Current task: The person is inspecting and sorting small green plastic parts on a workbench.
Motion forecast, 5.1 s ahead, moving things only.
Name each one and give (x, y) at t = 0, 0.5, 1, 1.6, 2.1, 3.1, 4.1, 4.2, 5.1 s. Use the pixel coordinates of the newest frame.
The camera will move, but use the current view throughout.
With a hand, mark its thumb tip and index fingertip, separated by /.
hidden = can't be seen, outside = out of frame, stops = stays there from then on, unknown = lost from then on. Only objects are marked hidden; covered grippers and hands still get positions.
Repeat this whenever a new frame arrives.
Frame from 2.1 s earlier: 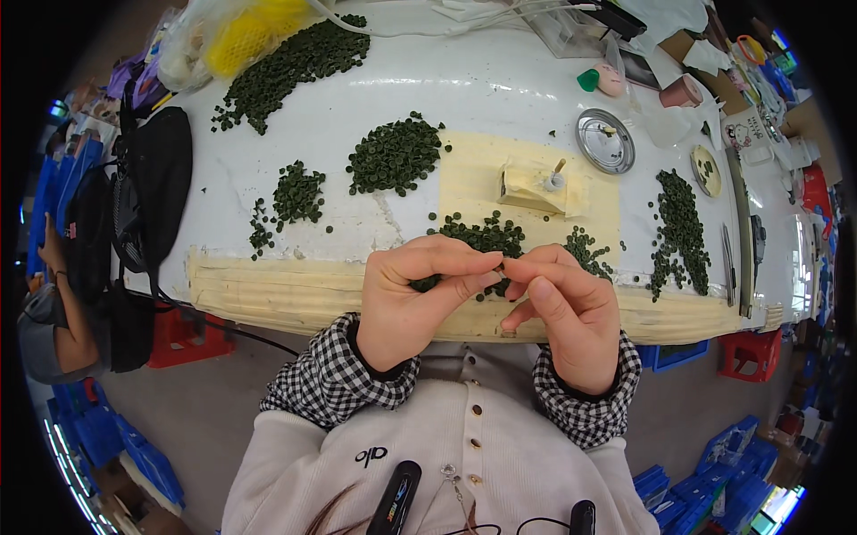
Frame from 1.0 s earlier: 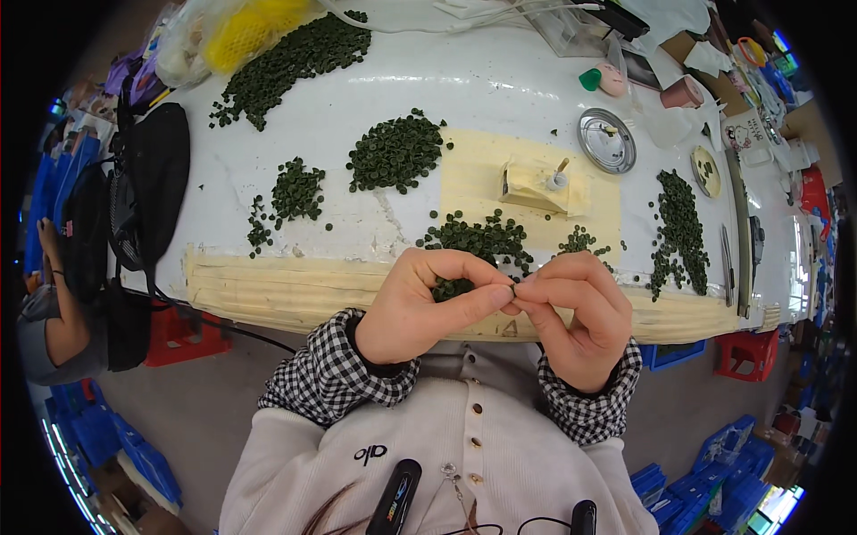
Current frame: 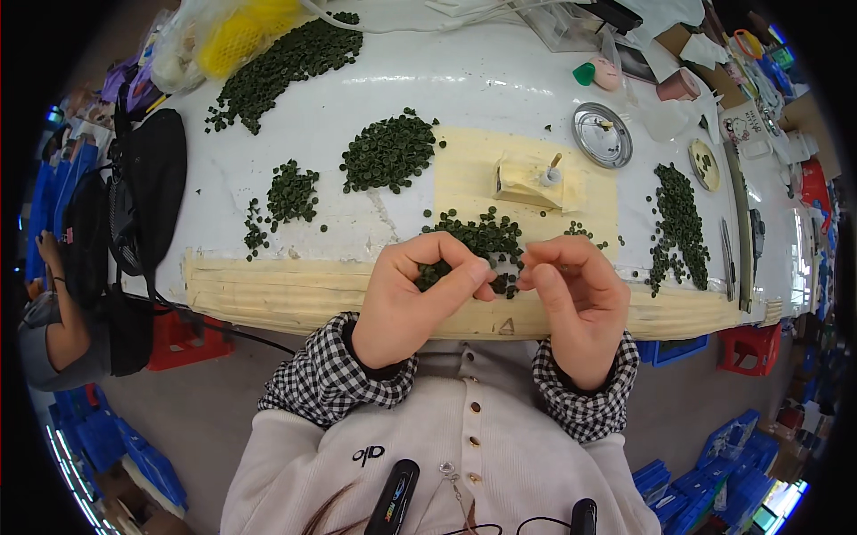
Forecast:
small green plastic part: hidden hidden hidden hidden (508, 275) (492, 265) (500, 273) (503, 274) (504, 282)
left hand: (476, 266)/(478, 280) (437, 233)/(467, 232) (445, 234)/(474, 236) (467, 257)/(488, 241) (472, 270)/(489, 247) (478, 275)/(487, 252) (484, 279)/(492, 274) (486, 282)/(494, 277) (488, 292)/(493, 285)
right hand: (537, 272)/(533, 256) (561, 273)/(569, 268) (551, 270)/(559, 262) (557, 272)/(558, 259) (521, 286)/(523, 272) (507, 280)/(510, 259) (516, 288)/(519, 275) stops

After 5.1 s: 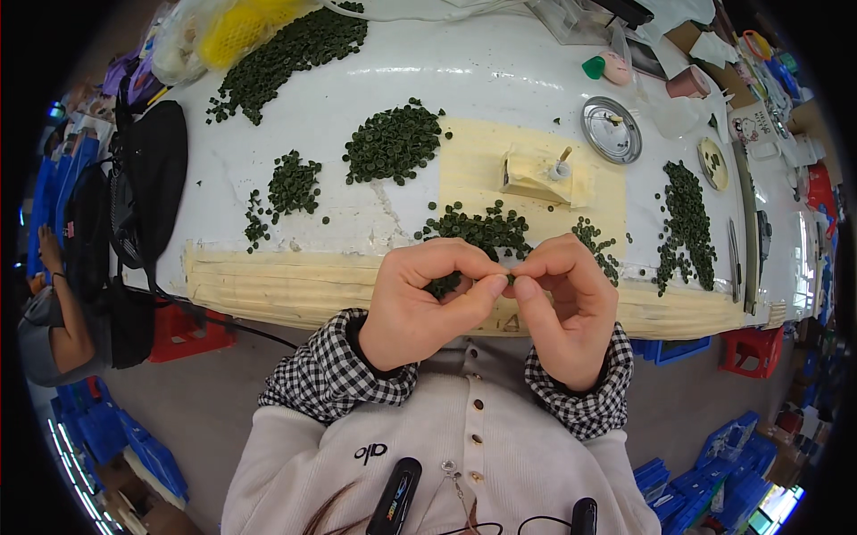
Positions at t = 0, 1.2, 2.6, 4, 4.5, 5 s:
handful of small green plastic parts: (443, 284) (444, 278) (396, 254) hidden (447, 261) (449, 264)
left hand: (493, 288)/(498, 280) (489, 274)/(494, 271) (443, 240)/(454, 230) (481, 252)/(510, 252) (484, 266)/(503, 248) (484, 262)/(497, 268)
right hand: (518, 285)/(523, 271) (515, 277)/(516, 257) (575, 252)/(583, 249) (537, 283)/(539, 264) (536, 280)/(537, 260) (517, 282)/(530, 266)

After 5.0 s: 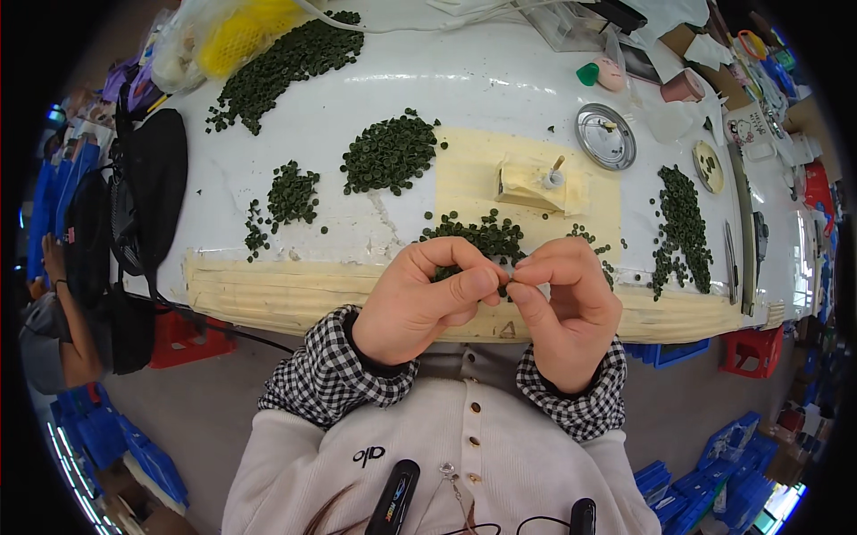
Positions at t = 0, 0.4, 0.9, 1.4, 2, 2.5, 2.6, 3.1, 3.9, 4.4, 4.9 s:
handful of small green plastic parts: (445, 273) (444, 277) (444, 281) (444, 285) (450, 284) (458, 297) (457, 295) (453, 288) (445, 286) (443, 289) (422, 273)
small green plastic part: (509, 280) (492, 268) (507, 278) (508, 278) (510, 294) (513, 319) (512, 317) (515, 299) (511, 280) (508, 285) hidden
left hand: (480, 271)/(492, 276) (465, 256)/(475, 271) (487, 279)/(502, 282) (493, 288)/(503, 277) (498, 302)/(504, 288) (499, 316)/(504, 311) (500, 312)/(507, 307) (498, 303)/(503, 298) (493, 290)/(498, 280) (493, 293)/(495, 284) (474, 268)/(472, 270)
right hand: (512, 290)/(524, 274) (503, 289)/(496, 279) (511, 289)/(520, 276) (518, 285)/(519, 271) (512, 298)/(522, 281) (502, 333)/(522, 306) (502, 331)/(520, 303) (517, 308)/(528, 293) (520, 289)/(520, 273) (517, 294)/(517, 278) (579, 261)/(581, 240)

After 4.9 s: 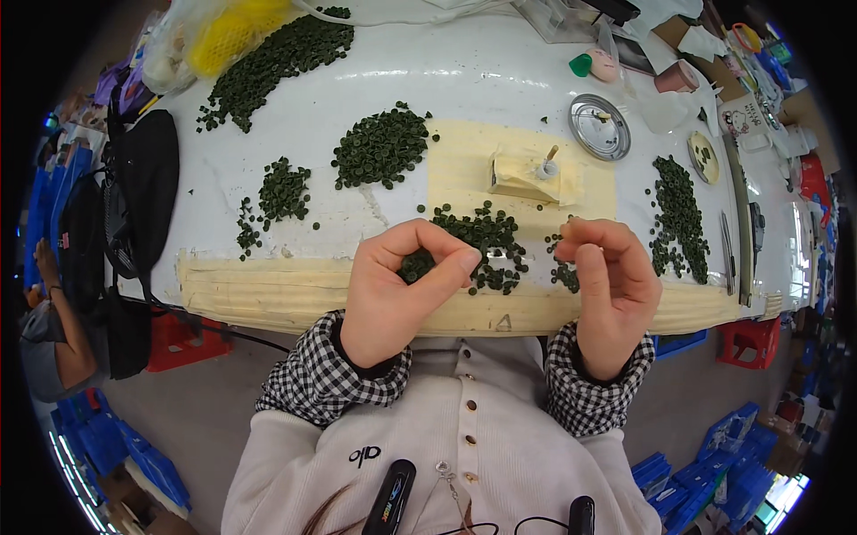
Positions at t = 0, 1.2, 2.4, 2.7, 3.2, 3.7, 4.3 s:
handful of small green plastic parts: (415, 266) (426, 273) (438, 262) (441, 260) (441, 271) stops
left hand: (468, 260)/(466, 262) (426, 229)/(466, 233) (461, 250)/(492, 237) (469, 255)/(492, 245) (487, 276)/(502, 261) (487, 274)/(498, 259) (480, 275)/(500, 270)
right hand: (574, 251)/(576, 230) (582, 247)/(584, 234) (541, 274)/(541, 258) (528, 283)/(530, 268) (519, 285)/(521, 269) (509, 278)/(523, 265) (502, 297)/(511, 281)

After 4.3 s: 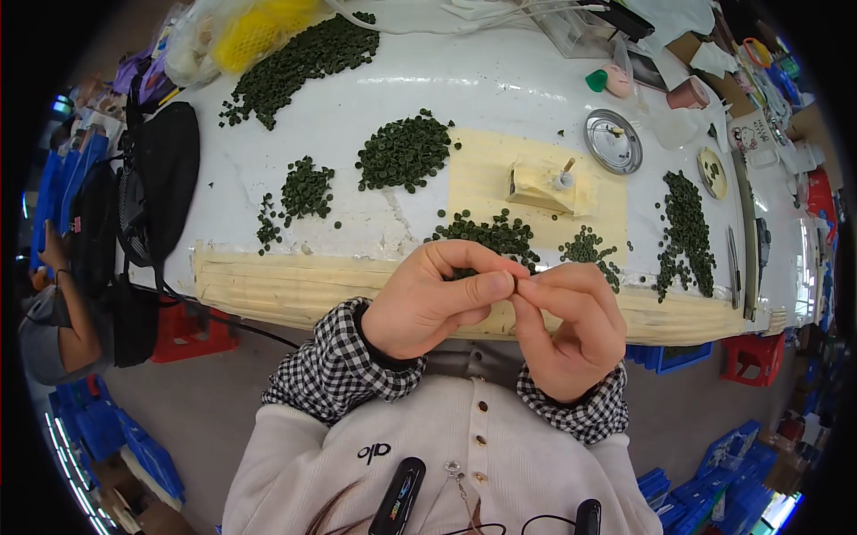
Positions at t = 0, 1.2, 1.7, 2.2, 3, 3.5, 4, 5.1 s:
handful of small green plastic parts: (459, 274) (458, 284) (457, 284) (445, 279) (443, 266) hidden hidden (456, 266)
left hand: (498, 279)/(517, 276) (505, 289)/(511, 279) (503, 286)/(507, 276) (468, 237)/(483, 231) (452, 234)/(487, 213) (474, 251)/(494, 244) (484, 258)/(507, 246) (495, 274)/(506, 252)
right hand: (517, 302)/(528, 285) (530, 287)/(534, 270) (527, 287)/(530, 270) (607, 255)/(615, 252) (590, 250)/(598, 247) (591, 263)/(590, 250) (573, 276)/(569, 263) (536, 276)/(541, 263)

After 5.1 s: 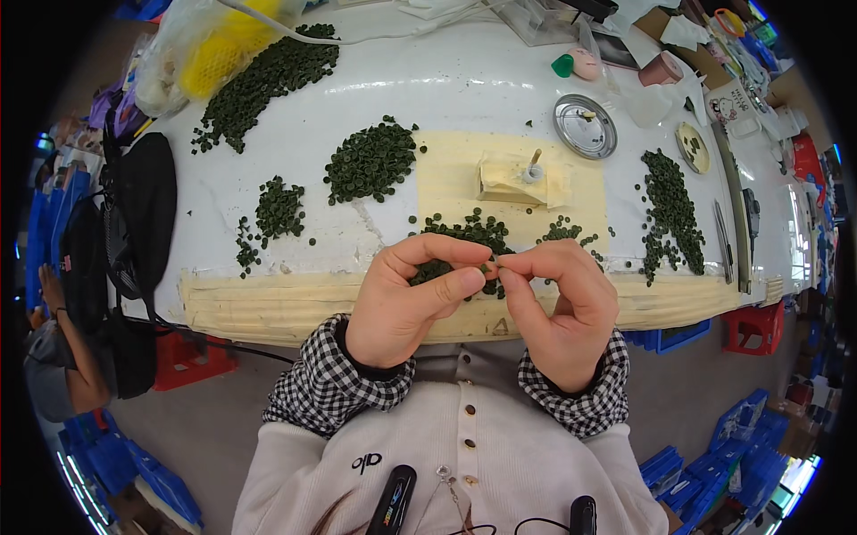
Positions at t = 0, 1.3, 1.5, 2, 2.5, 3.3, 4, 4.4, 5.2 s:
small green plastic part: (493, 262) (497, 280) (499, 284) (500, 281) (497, 277) (495, 278) (496, 276) (489, 277) hidden
left hand: (470, 276)/(480, 252) (486, 290)/(494, 280) (486, 296)/(498, 284) (486, 294)/(493, 278) (481, 289)/(487, 276) (479, 286)/(485, 281) (478, 285)/(483, 275) (476, 282)/(480, 277) (418, 226)/(457, 232)

